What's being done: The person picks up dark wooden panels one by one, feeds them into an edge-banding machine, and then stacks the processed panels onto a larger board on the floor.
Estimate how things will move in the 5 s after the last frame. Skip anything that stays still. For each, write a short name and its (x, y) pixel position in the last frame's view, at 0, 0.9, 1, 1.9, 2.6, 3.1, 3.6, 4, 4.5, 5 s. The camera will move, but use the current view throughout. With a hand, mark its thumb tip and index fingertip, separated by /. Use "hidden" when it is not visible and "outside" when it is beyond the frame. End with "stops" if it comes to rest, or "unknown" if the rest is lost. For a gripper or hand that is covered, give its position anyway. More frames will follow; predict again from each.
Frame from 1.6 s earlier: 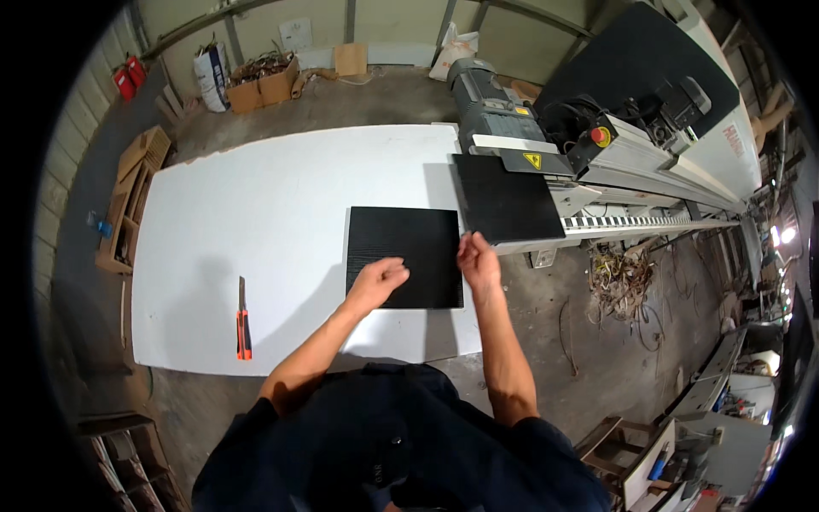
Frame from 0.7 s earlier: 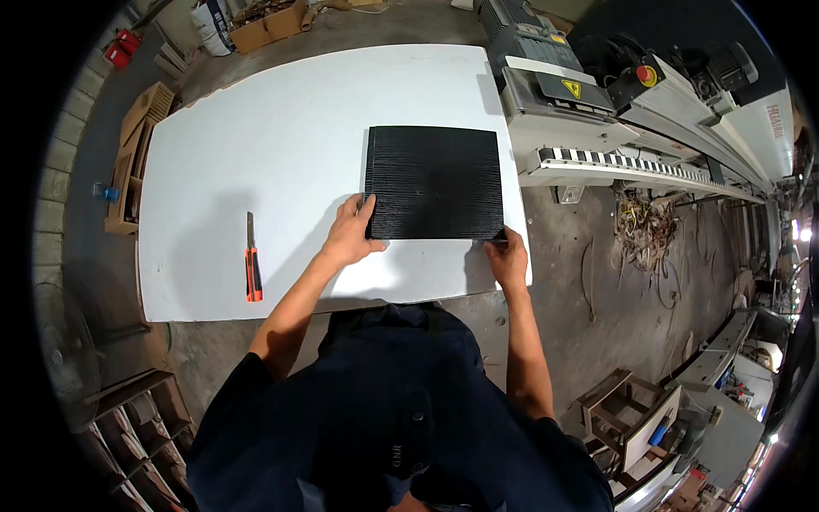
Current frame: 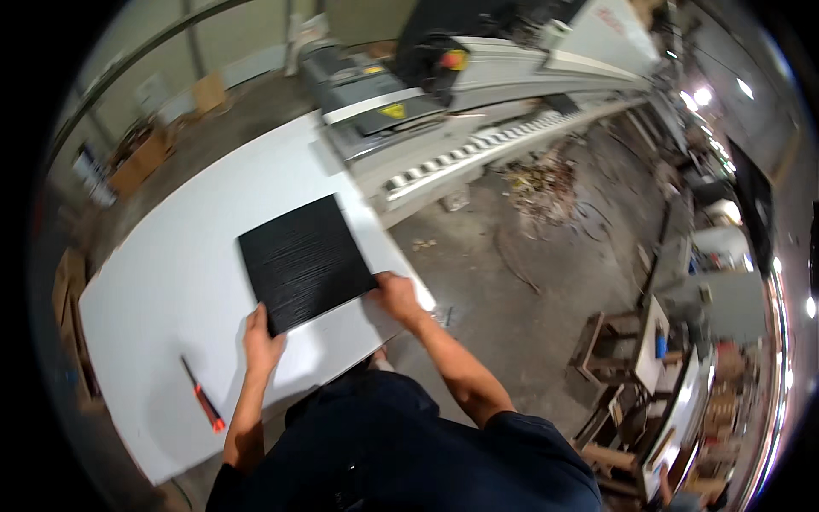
black wood-grain panel: (559, 104) (559, 104) (559, 104) (559, 104) (559, 104) (476, 130) (392, 165) (337, 194) (287, 264) (296, 267)
left hand: (277, 336)/(259, 304) (270, 335)/(258, 310) (270, 335)/(257, 310) (268, 319)/(253, 304) (274, 326)/(261, 316) (288, 339)/(283, 342) (287, 350)/(280, 345) (288, 313)/(292, 310) (280, 319)/(278, 306) (291, 341)/(262, 311)
right hand: (374, 294)/(377, 282) (365, 291)/(373, 285) (365, 291)/(374, 285) (368, 274)/(372, 273) (378, 247)/(377, 253) (339, 197)/(344, 203) (295, 202)/(298, 200) (342, 240)/(337, 242) (302, 315)/(307, 321) (377, 287)/(384, 255)

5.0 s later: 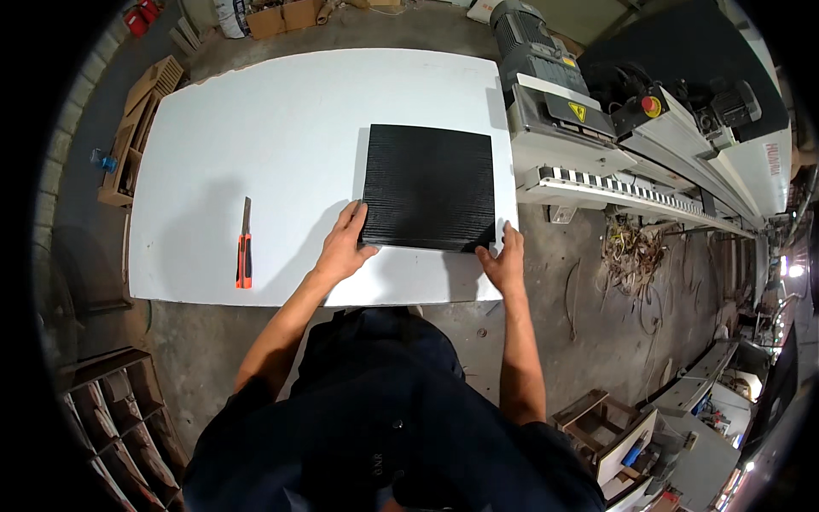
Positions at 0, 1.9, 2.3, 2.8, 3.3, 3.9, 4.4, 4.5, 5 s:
black wood-grain panel: (429, 187) (428, 189) (440, 190) (441, 192) (433, 191) (374, 159) (374, 159) (374, 159) hidden
black wood-grain panel: hidden (686, 186) (686, 186) (686, 186) (686, 186) (572, 138) (467, 175) (459, 176) (492, 204)
left hand: (374, 248)/(363, 205) (365, 214)/(357, 195) (366, 239)/(361, 198) (358, 247)/(363, 201) (368, 252)/(355, 208) (371, 229)/(359, 202) (405, 199)/(402, 182) (395, 198)/(392, 175) (370, 180)/(364, 175)
right hand: (481, 249)/(505, 226) (482, 218)/(480, 220) (466, 246)/(486, 224) (467, 259)/(482, 228) (514, 224)/(515, 220) (538, 161)/(525, 159) (408, 240)/(398, 240) (393, 252)/(383, 256) (469, 195)/(473, 202)

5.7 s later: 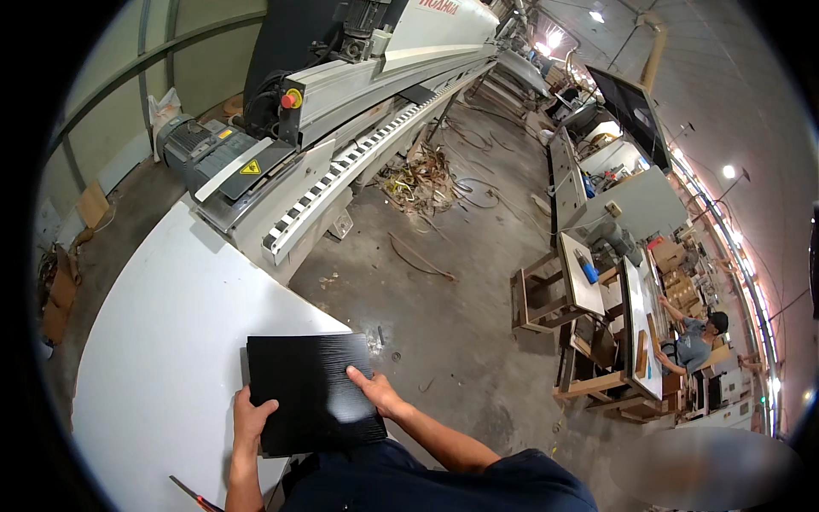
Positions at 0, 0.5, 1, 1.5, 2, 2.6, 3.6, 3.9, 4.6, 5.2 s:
black wood-grain panel: (311, 390) (308, 408) (241, 381) (215, 384) (216, 377) (239, 350) (343, 432) (454, 497) outside (511, 502)
left hand: (273, 403)/(268, 386) (244, 389)/(226, 351) (216, 387)/(199, 368) (210, 383)/(184, 359) (216, 389)/(186, 366) (210, 414)/(198, 384) (262, 406)/(253, 369) (365, 430)/(353, 400) (486, 505)/(470, 495) (492, 480)/(482, 469)
right hand: (349, 367)/(355, 375) (328, 359)/(333, 334) (296, 348)/(297, 311) (295, 328)/(302, 293) (307, 333)/(308, 319) (292, 362)/(297, 316) (360, 416)/(381, 391) (422, 478)/(430, 468) outside outside

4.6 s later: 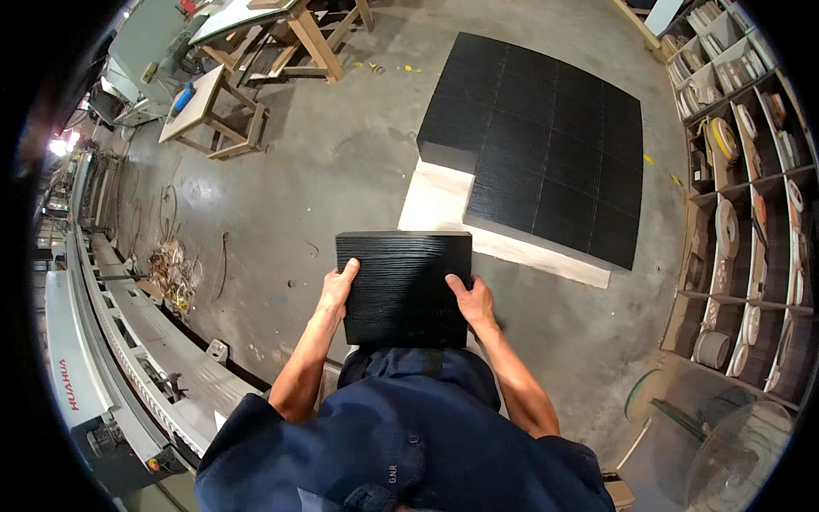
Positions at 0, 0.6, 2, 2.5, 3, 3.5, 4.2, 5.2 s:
black wood-grain panel: (404, 288) (400, 194) (436, 185) (441, 187) (440, 189) (440, 189) (440, 189) hidden
left hand: (355, 261)/(355, 268) (385, 191)/(377, 199) (417, 187)/(411, 191) (426, 191)/(415, 192) (364, 236)/(364, 241) (373, 335)/(375, 342) (328, 371)/(329, 367) (264, 448)/(267, 446)
right hand: (447, 277)/(466, 280) (442, 221)/(448, 231) (451, 228)/(447, 235) (458, 235)/(454, 243) (472, 305)/(469, 310) (521, 250)/(518, 256) (423, 300)/(430, 304) (344, 282)/(348, 284)

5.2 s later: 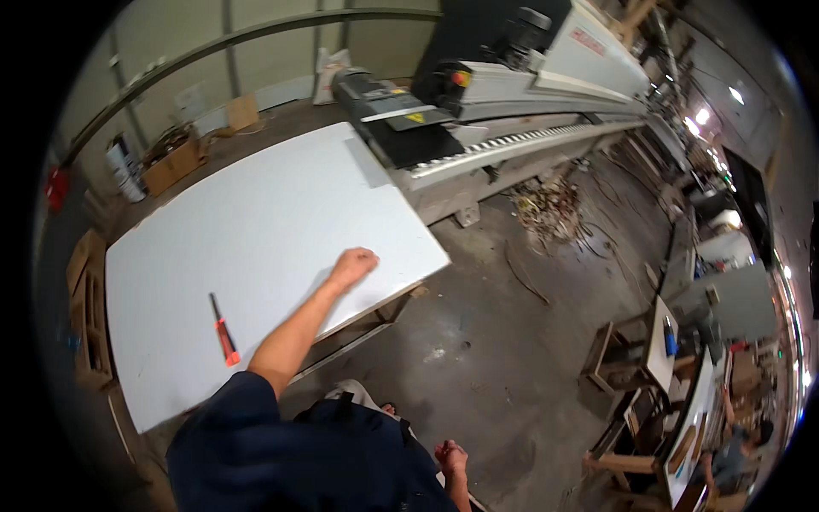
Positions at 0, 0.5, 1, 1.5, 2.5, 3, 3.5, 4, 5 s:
black wood-grain panel: (417, 145) (416, 140) (407, 135) (373, 189) (362, 162) stops
left hand: (376, 260)/(374, 260) (392, 170)/(391, 181) (375, 172)/(377, 175) (299, 277)/(301, 279) (329, 255)/(313, 234) stops
right hand: (449, 442)/(445, 445) (435, 456)/(431, 458) (447, 389)/(442, 393) (438, 281)/(439, 276) (384, 272)/(390, 250) (385, 271)/(389, 254) (387, 272)/(389, 254) (389, 272)/(390, 253) (384, 253)/(394, 240)

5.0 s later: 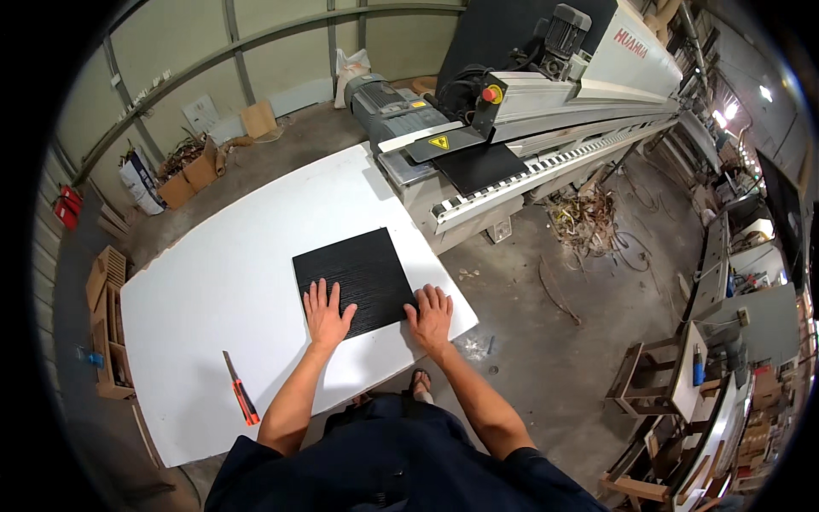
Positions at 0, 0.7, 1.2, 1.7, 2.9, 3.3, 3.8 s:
black wood-grain panel: (480, 168) (426, 177) (362, 249) (352, 284) (359, 287) (385, 330) (381, 334)
left hand: (353, 307)/(334, 285) (411, 206)/(407, 209) (329, 294)/(318, 277) (329, 340)/(309, 311) (323, 346)/(313, 320) (333, 375)/(321, 344) (324, 327)/(319, 317)
right hand: (409, 308)/(420, 292) (415, 304)/(422, 295) (427, 301)/(442, 283) (414, 312)/(421, 290) (409, 326)/(418, 301) (432, 364)/(443, 356) (423, 352)/(423, 359)

